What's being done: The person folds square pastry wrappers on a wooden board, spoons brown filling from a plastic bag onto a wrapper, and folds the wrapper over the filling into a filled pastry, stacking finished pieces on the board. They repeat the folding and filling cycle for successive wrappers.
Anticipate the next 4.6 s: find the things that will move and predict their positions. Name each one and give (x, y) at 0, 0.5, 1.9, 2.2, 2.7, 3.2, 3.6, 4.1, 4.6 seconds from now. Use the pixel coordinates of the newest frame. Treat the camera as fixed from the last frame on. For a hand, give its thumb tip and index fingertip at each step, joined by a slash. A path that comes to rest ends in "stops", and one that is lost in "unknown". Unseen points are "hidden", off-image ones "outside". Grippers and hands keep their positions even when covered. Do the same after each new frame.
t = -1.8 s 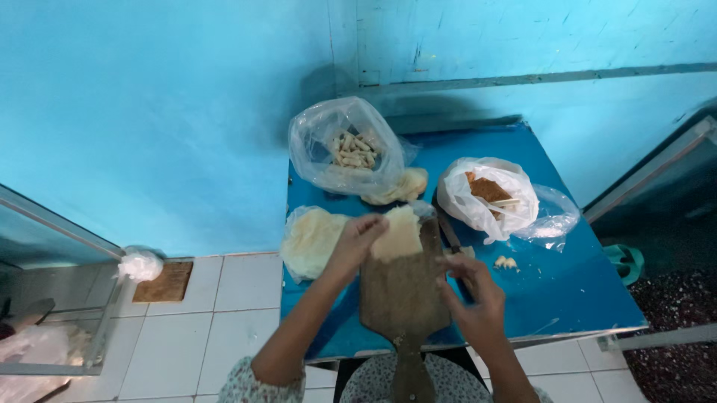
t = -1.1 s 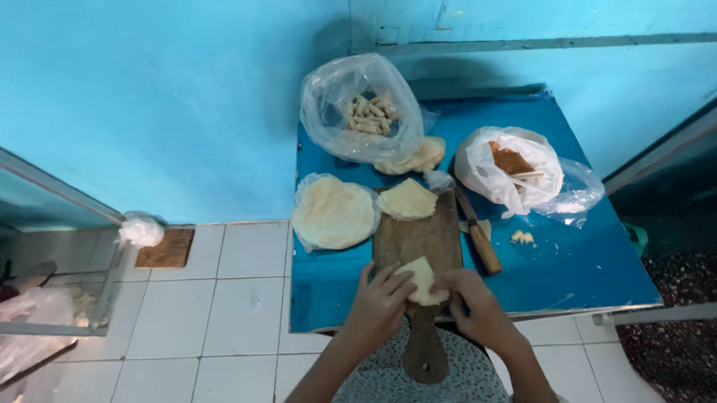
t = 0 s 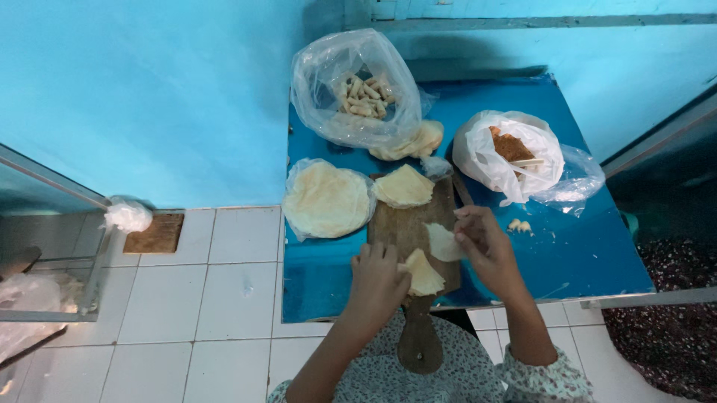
small stack of pastry wrappers: (421, 274) (343, 267) (332, 240) (332, 240) (332, 240) (332, 240) (332, 240) (345, 234) (339, 227)
thin pastry wrapper: (444, 242) (405, 256) (408, 251) (409, 249) (395, 219) (404, 198) stops
thin pastry wrapper: hidden hidden (400, 280) (388, 271) (395, 261) (402, 230) (407, 227) (411, 209) (411, 209)
left hand: (406, 276)/(397, 261) (330, 258)/(322, 254) (398, 269)/(397, 260) (383, 265)/(382, 255) (387, 257)/(386, 248) (390, 236)/(392, 225) (395, 230)/(396, 217) (346, 243)/(344, 235) (364, 231)/(370, 225)
right hand: (457, 237)/(459, 214) (419, 284)/(408, 269) (416, 237)/(415, 214) (418, 230)/(405, 200) (408, 227)/(411, 202) (412, 231)/(425, 200) (416, 231)/(429, 198) (433, 237)/(446, 212) (407, 250)/(411, 217)

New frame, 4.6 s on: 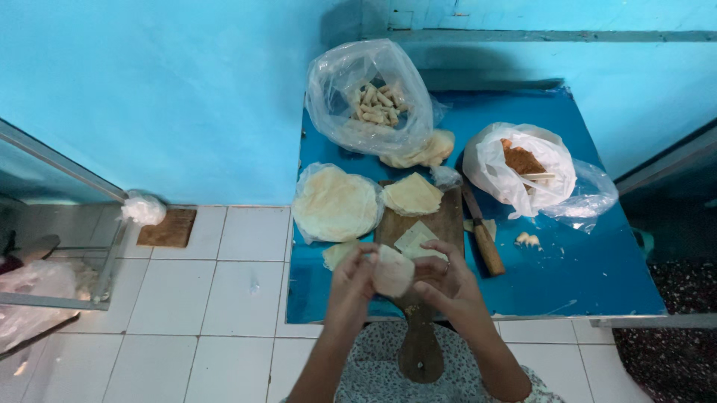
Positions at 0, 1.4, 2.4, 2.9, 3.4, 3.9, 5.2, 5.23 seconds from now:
small stack of pastry wrappers: (338, 255) (338, 255) (338, 255) (356, 233) (356, 238) (354, 232) (435, 282) (433, 282)
thin pastry wrapper: (392, 271) (438, 236) (437, 240) (429, 244) (418, 244) (414, 243) (431, 241) (431, 241)
left hand: (372, 258)/(380, 251) (425, 280)/(425, 257) (427, 253)/(420, 233) (362, 245)/(359, 239) (368, 256)/(363, 241) (340, 227)/(340, 224) (418, 269)/(420, 249) (420, 270)/(421, 249)
right hand: (419, 284)/(426, 246) (450, 262)/(448, 215) (442, 246)/(463, 203) (458, 245)/(479, 212) (425, 253)/(427, 232) (409, 252)/(409, 233) (446, 288)/(457, 237) (446, 286)/(455, 235)

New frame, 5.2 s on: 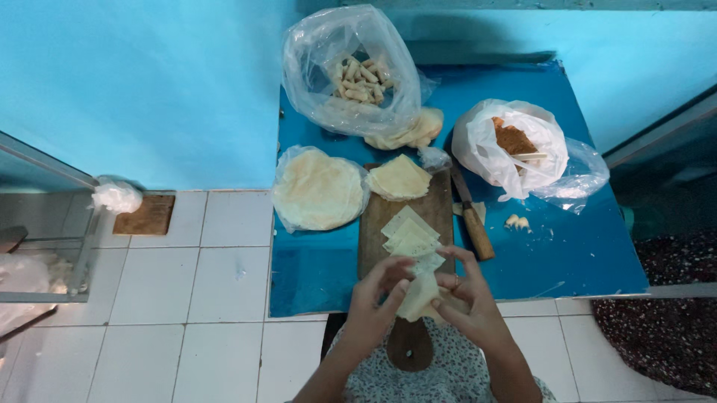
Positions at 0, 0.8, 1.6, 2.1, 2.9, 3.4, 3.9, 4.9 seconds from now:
small stack of pastry wrappers: (420, 296) (450, 268) (461, 284) (424, 311) (419, 294) (418, 304) stops
thin pastry wrapper: hidden (420, 265) (416, 269) (417, 280) stops
left hand: (407, 287)/(409, 265) (403, 267)/(405, 246) (405, 274)/(398, 256) (414, 306)/(409, 299) (407, 299)/(412, 276) (425, 307)/(419, 285) (417, 316)/(413, 292) (408, 317)/(406, 291)
right hand: (434, 302)/(443, 248) (431, 272)/(454, 220) (464, 270)/(474, 225) (439, 316)/(456, 261) (446, 298)/(461, 272) (534, 254)/(528, 224) (526, 255)/(512, 236) (460, 287)/(435, 266)

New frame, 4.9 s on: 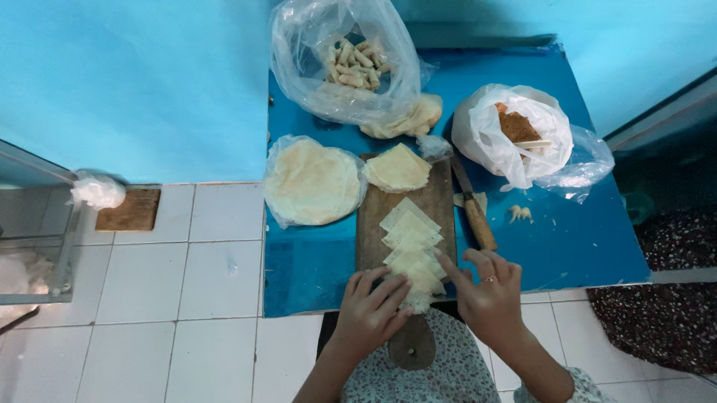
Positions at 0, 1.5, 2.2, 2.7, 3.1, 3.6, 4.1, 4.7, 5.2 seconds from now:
left hand: (410, 309)/(407, 284) (410, 309)/(407, 284) (409, 298)/(400, 270) (408, 300)/(400, 272) (408, 299)/(400, 271) (406, 300)/(400, 272) (409, 300)/(400, 269) (409, 283)/(401, 246) (410, 275)/(407, 239)
right hand: (463, 278)/(437, 257) (460, 275)/(433, 257) (446, 263)/(427, 238) (447, 266)/(420, 243) (436, 277)/(411, 250) (436, 274)/(414, 254) (538, 259)/(520, 219) (488, 260)/(455, 233) (444, 249)/(423, 226)

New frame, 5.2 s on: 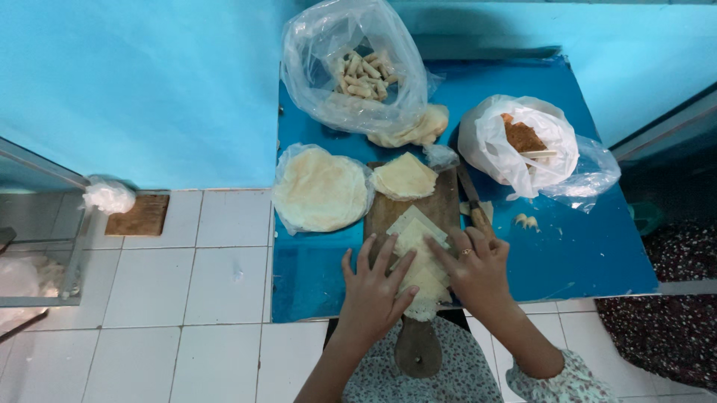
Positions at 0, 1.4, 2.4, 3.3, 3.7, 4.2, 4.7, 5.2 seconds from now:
left hand: (416, 286)/(413, 250) (415, 285)/(411, 248) (417, 267)/(409, 235) (416, 267)/(409, 236) (416, 269)/(409, 236) (414, 263)/(402, 228) stops
right hand: (450, 259)/(429, 236) (543, 258)/(529, 228) (447, 245)/(429, 215) (543, 250)/(525, 220) (540, 251)/(523, 220) (452, 240)/(423, 210) (442, 233)/(419, 204) (476, 220)/(459, 201)

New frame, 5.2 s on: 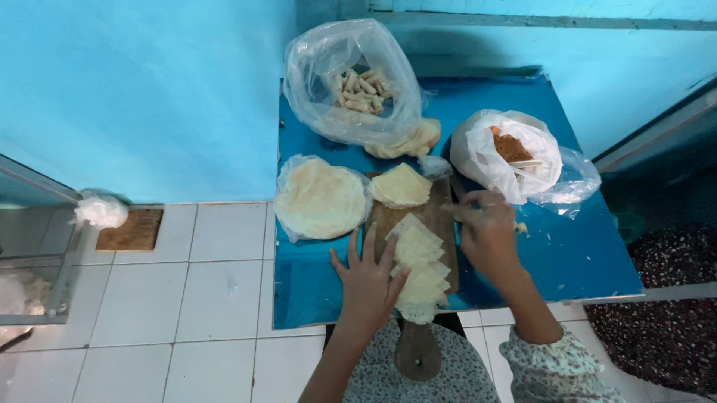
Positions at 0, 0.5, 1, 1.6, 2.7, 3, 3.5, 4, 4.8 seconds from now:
white plastic spoon: (524, 163) (524, 163) (531, 162) (550, 161) (556, 163) (556, 164) (558, 169) (478, 280) (439, 317)
left hand: (408, 268)/(395, 235) (395, 281)/(383, 257) (405, 315)/(389, 290) (408, 313)/(396, 299) (403, 308)/(395, 306) (402, 305)/(396, 302) (407, 306)/(398, 298) (403, 310)/(397, 303) (402, 311)/(395, 303)
right hand: (466, 225)/(450, 207) (539, 165)/(565, 139) (534, 156)/(549, 136) (577, 152)/(610, 120) (579, 155)/(629, 124) (580, 156)/(632, 126) (584, 161)/(644, 134) (514, 281)/(552, 249) (481, 323)/(520, 296)

